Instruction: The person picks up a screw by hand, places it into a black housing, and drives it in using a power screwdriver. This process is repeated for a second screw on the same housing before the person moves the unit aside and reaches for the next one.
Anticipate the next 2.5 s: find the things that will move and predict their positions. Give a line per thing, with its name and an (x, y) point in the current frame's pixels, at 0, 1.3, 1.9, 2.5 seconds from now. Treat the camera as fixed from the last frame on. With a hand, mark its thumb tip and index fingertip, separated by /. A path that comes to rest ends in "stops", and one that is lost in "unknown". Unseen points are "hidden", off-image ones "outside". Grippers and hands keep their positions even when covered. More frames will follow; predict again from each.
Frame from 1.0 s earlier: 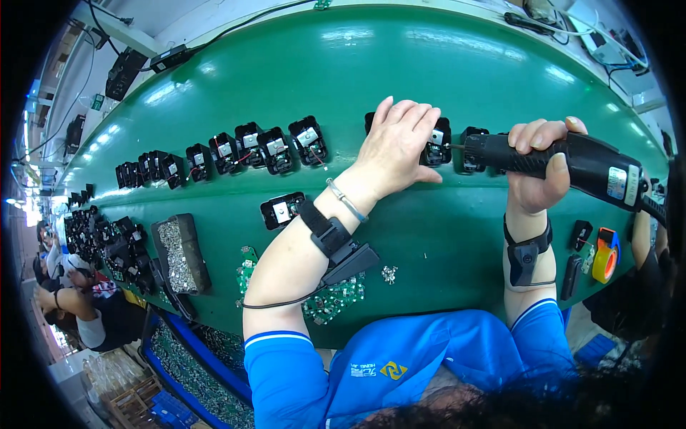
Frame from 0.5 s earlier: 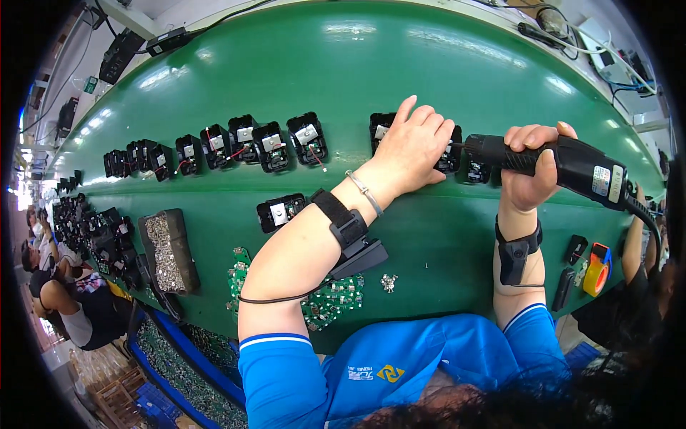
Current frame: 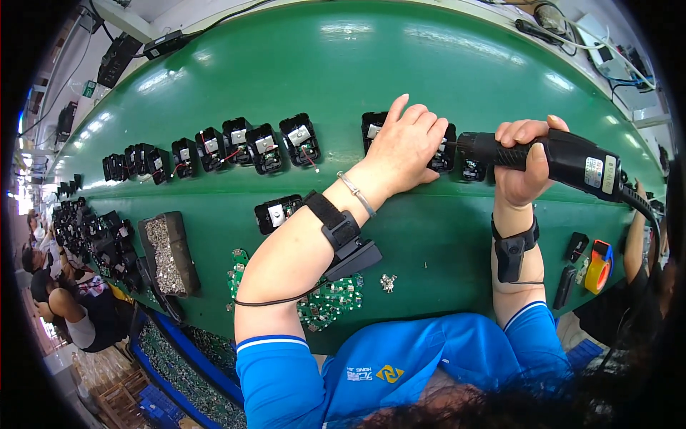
black power screwdriver: (541, 158) (531, 157) (554, 178) (584, 282)
black plastic housing with metal plate: (441, 148) (434, 148) (429, 146) (465, 225)
left hand: (431, 170)/(445, 123) (424, 170)/(439, 124) (423, 168)/(431, 121) (452, 255)/(475, 209)
right hand: (541, 150)/(552, 113) (531, 151)/(542, 114) (576, 184)/(579, 141) (607, 292)/(613, 252)

